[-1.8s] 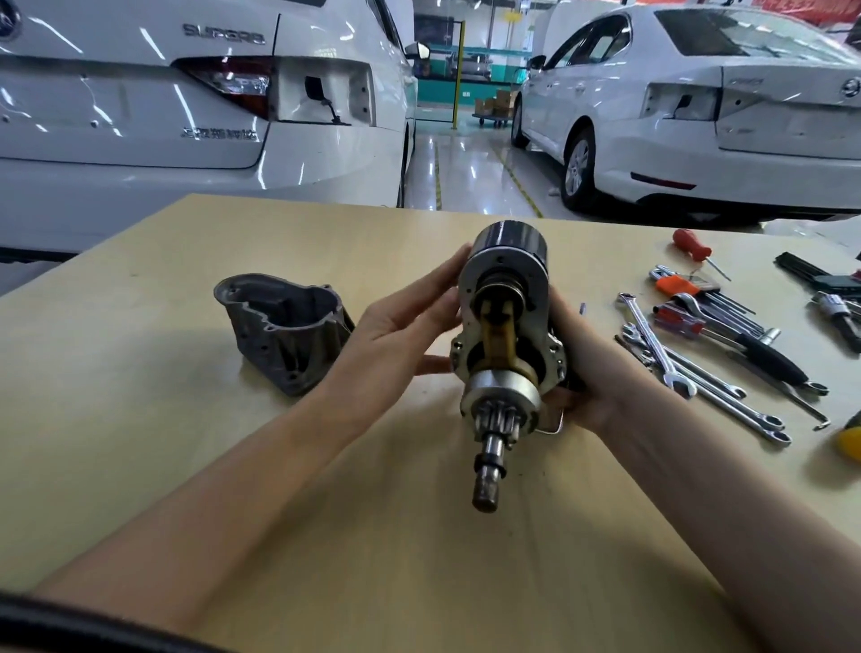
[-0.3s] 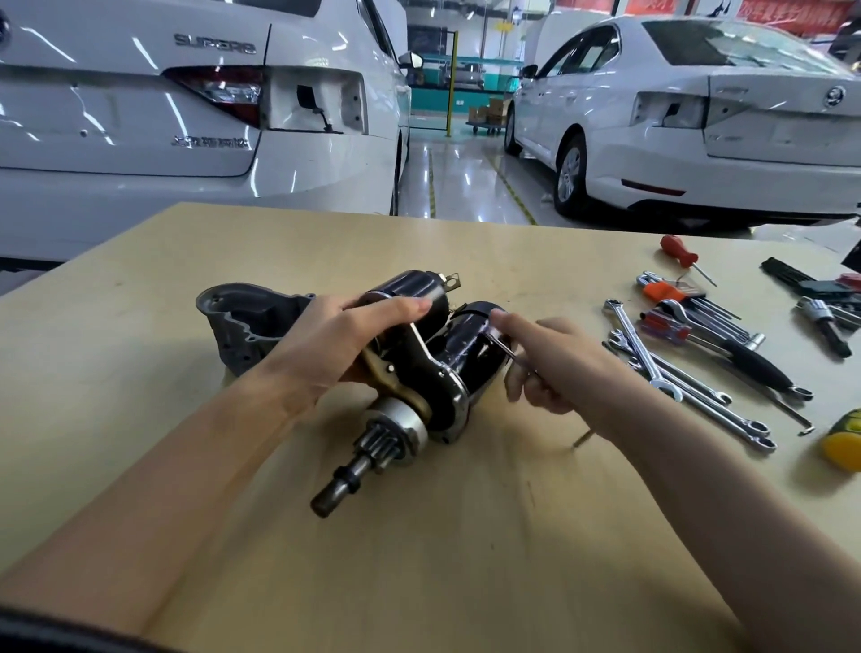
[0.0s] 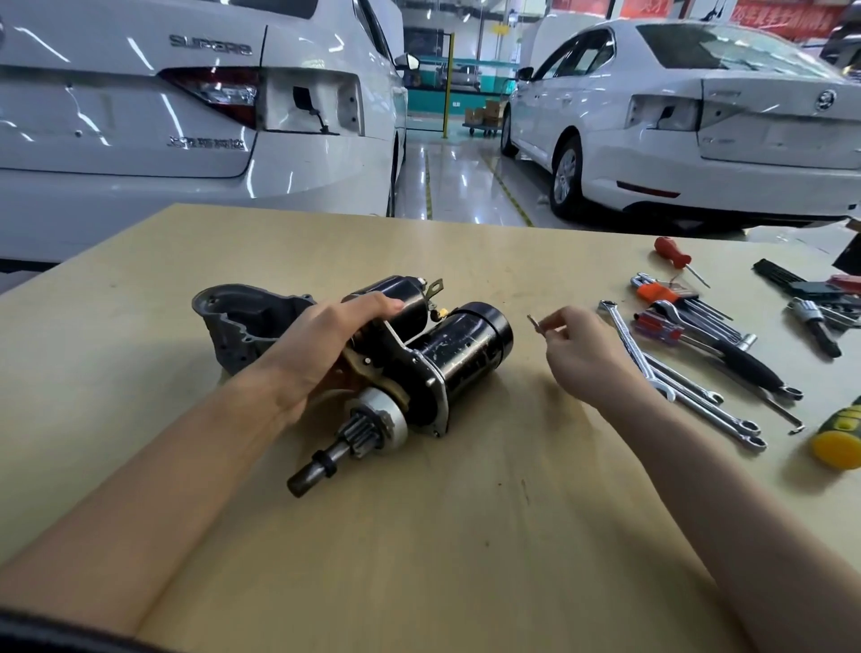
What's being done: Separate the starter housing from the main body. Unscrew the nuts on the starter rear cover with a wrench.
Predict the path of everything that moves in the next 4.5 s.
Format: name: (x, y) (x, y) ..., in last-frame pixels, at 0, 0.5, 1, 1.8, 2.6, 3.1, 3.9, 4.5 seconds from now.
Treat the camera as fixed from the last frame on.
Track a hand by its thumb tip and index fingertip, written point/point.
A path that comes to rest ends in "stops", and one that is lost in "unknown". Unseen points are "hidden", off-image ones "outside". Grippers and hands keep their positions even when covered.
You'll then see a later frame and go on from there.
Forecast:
black starter motor: (410, 364) (411, 364) (442, 329) (479, 299) (458, 319) (472, 334) (460, 335) (457, 339)
long L-shaped hex key: (537, 324) hidden hidden hidden (538, 366) stops
left hand: (410, 311)/(422, 340) (416, 312)/(401, 338) (432, 312)/(427, 272) (437, 374)/(423, 304) (434, 382)/(404, 339) (437, 390)/(416, 338) (423, 383)/(417, 318) (487, 386)/(464, 279)
right hand: (552, 336)/(534, 330) (471, 316)/(480, 365) (495, 277)/(491, 289) (468, 331)/(540, 225) (616, 341)/(627, 340) (633, 344)/(640, 353) (477, 380)/(470, 279) (460, 377)/(454, 285)

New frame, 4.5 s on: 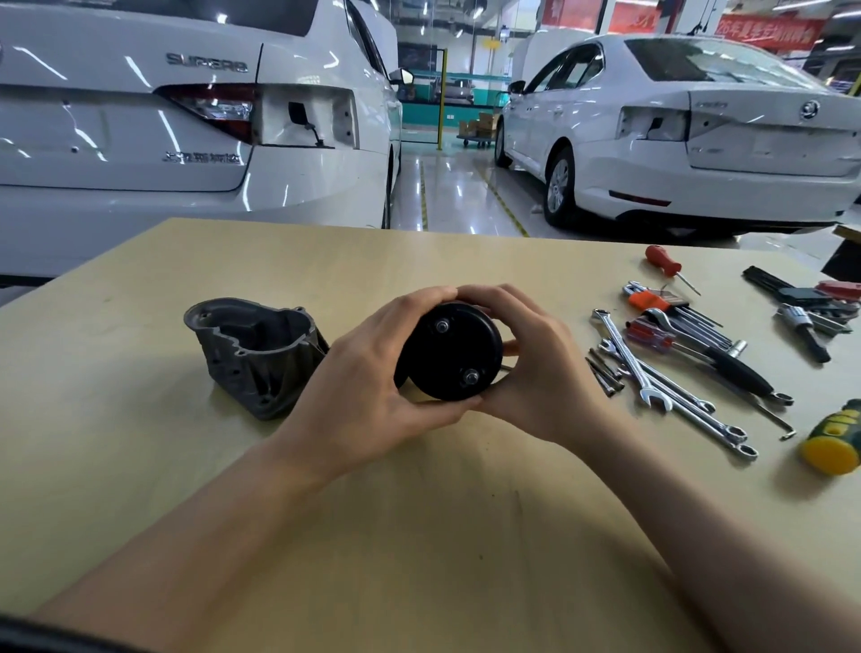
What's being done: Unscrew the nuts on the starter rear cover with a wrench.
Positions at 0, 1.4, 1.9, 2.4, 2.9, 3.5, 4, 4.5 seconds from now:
slim combination wrench: (693, 416) (693, 416) (691, 414) (532, 379) (489, 386) (511, 376) (485, 391) (517, 326)
left hand: (479, 397)/(455, 291) (452, 411)/(451, 310) stops
right hand: (453, 388)/(446, 296) (652, 398)/(673, 392) (652, 389)/(674, 382) (590, 350)/(594, 353) (493, 387)/(496, 387) (496, 341)/(492, 343) (465, 359)/(501, 371) (525, 264)/(521, 292)

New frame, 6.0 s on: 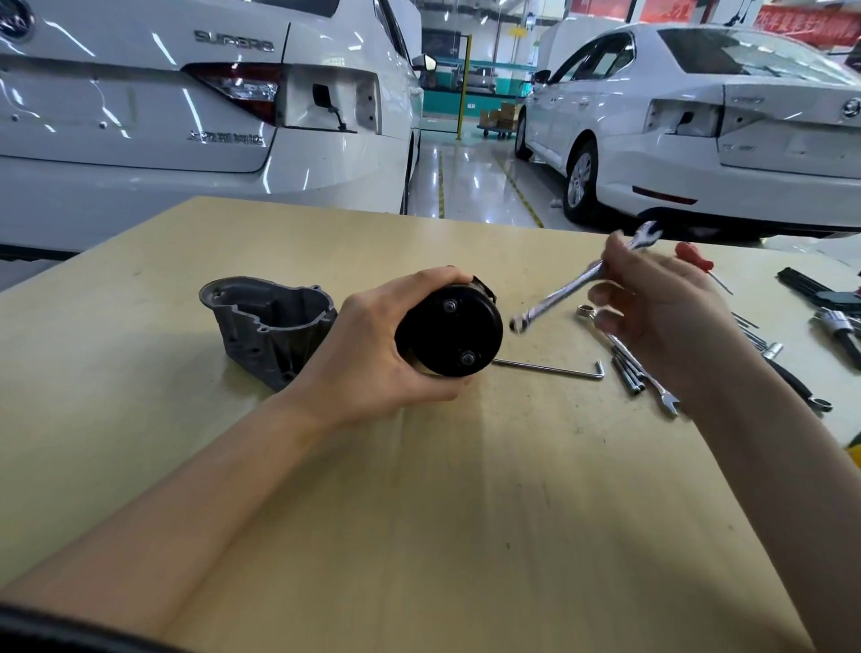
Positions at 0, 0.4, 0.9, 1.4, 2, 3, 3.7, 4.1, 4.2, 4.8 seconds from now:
black starter motor: (451, 327) (458, 337) (457, 337) (461, 338) (458, 339) (458, 339) (456, 334) (417, 270) (410, 264) (413, 264)
slim combination wrench: (585, 279) (622, 389) stops
small combination wrench: (738, 393) (738, 393) (665, 348) (624, 268) (513, 318) hidden (559, 257) hidden hidden hidden
left hand: (468, 380)/(467, 281) (467, 389)/(477, 291) (468, 391)/(479, 290) (468, 390)/(479, 291) (462, 389)/(475, 292) (460, 383)/(473, 292) (464, 379)/(466, 283) (459, 312)/(420, 233) (455, 305)/(419, 232) (459, 300)/(417, 231)
right hand: (603, 243)/(599, 274) (577, 346)/(579, 348) (701, 366)/(703, 358) (612, 297)/(603, 291) (547, 326)/(539, 326) (527, 265)/(531, 273) (570, 242)/(567, 254) (522, 284)/(514, 285) (518, 286)/(512, 284) (506, 292)/(501, 288)

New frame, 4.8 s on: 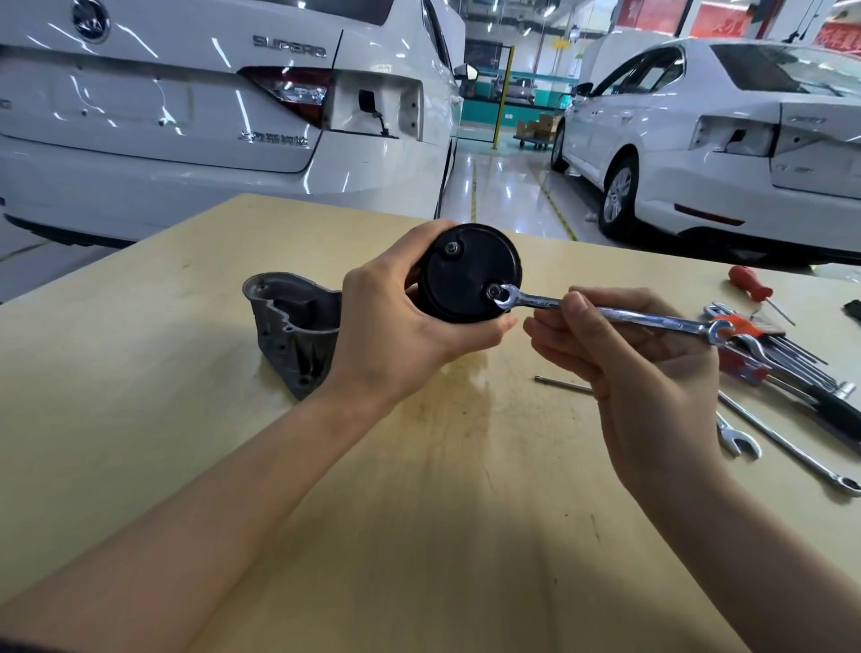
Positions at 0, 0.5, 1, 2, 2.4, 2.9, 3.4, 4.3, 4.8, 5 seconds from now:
black starter motor: (468, 273) (468, 262) (458, 255) (461, 257) (461, 259) (474, 271) (480, 280) (477, 281) (465, 271) (465, 270)
small combination wrench: (609, 314) (607, 334) (613, 260) (535, 317) (514, 330) (544, 316) (553, 322) (549, 325) (673, 309) (621, 346)
left hand: (515, 315)/(475, 240) (517, 298)/(467, 232) (513, 288)/(460, 224) (501, 293)/(461, 227) (518, 289)/(459, 223) (516, 308)/(474, 240) (521, 319)/(484, 244) (518, 322)/(480, 243) (512, 312)/(468, 237) (516, 313)/(466, 235)
right hand: (572, 310)/(566, 305) (559, 314)/(553, 306) (691, 265)/(591, 227) (534, 327)/(526, 307) (512, 342)/(511, 337) (548, 326)/(538, 317) (558, 331)/(549, 322) (561, 338)/(551, 331) (669, 243)/(638, 280) (684, 251)/(615, 310)

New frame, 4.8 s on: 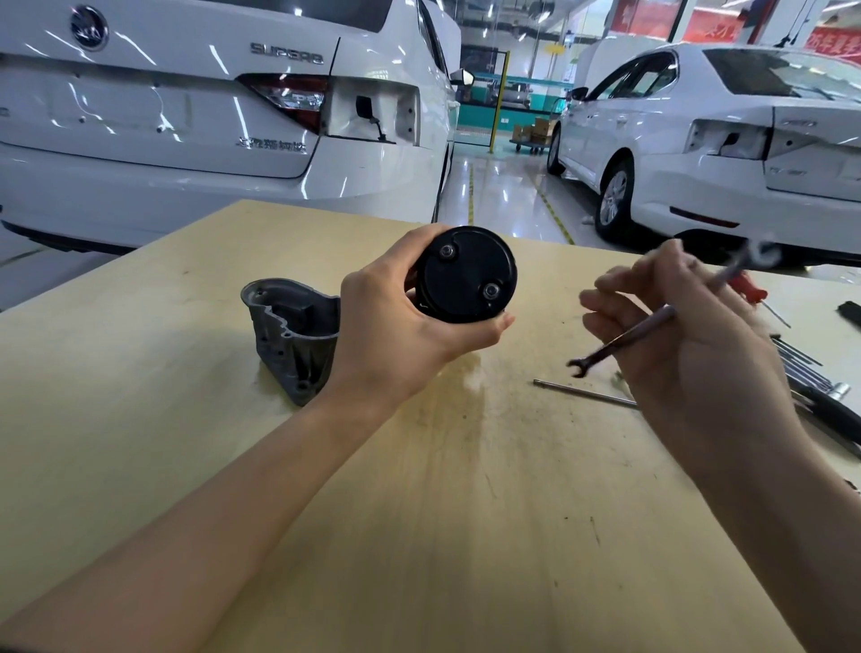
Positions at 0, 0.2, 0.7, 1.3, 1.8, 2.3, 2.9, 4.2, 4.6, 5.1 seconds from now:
small combination wrench: (669, 311) (618, 348) (610, 312) (686, 323) (640, 413) (626, 420) stops
medium combination wrench: (834, 477) (834, 477) (834, 477) (834, 477) (834, 477) (752, 412) hidden (668, 369) (685, 405) (688, 434)
right hand: (664, 247)/(634, 283) (679, 254)/(612, 313) (659, 258)/(585, 318) (668, 302)/(666, 349) (611, 376)/(625, 382) (749, 413)/(763, 413) (529, 348)/(534, 352) (643, 348)/(637, 358) (645, 385)/(647, 390) (650, 396)/(670, 403)

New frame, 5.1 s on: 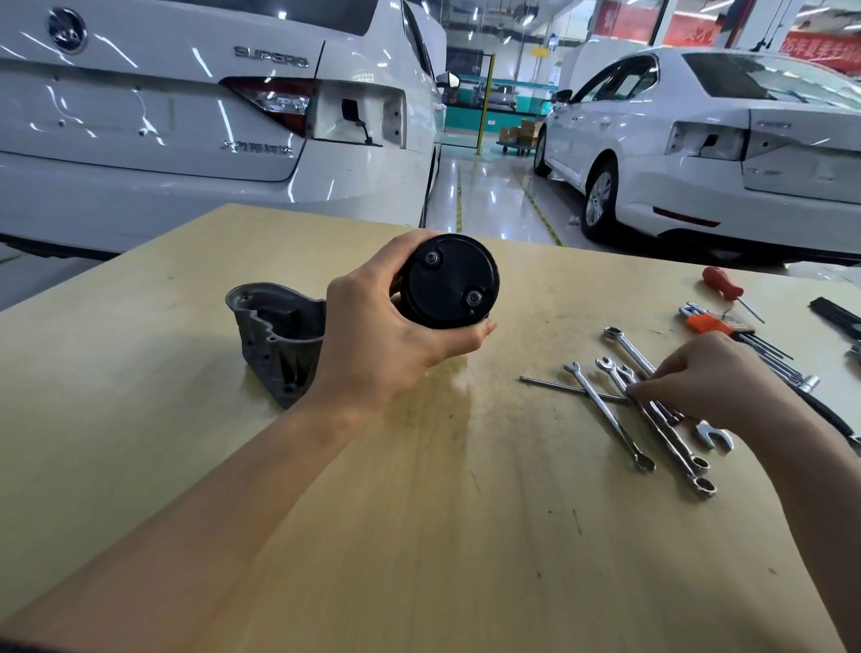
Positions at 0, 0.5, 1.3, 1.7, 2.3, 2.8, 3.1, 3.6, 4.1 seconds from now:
small combination wrench: (608, 416) (608, 416) (617, 420) (566, 355) (544, 330) (538, 342) (591, 279) (589, 289) (628, 427)
right hand: (631, 392)/(649, 399) (637, 396)/(690, 404) (595, 406)/(621, 418) (531, 349)/(534, 358) (546, 336)/(541, 338) (544, 343)/(540, 371) (597, 270)/(568, 282) (591, 268)/(583, 287) (606, 420)/(602, 390)

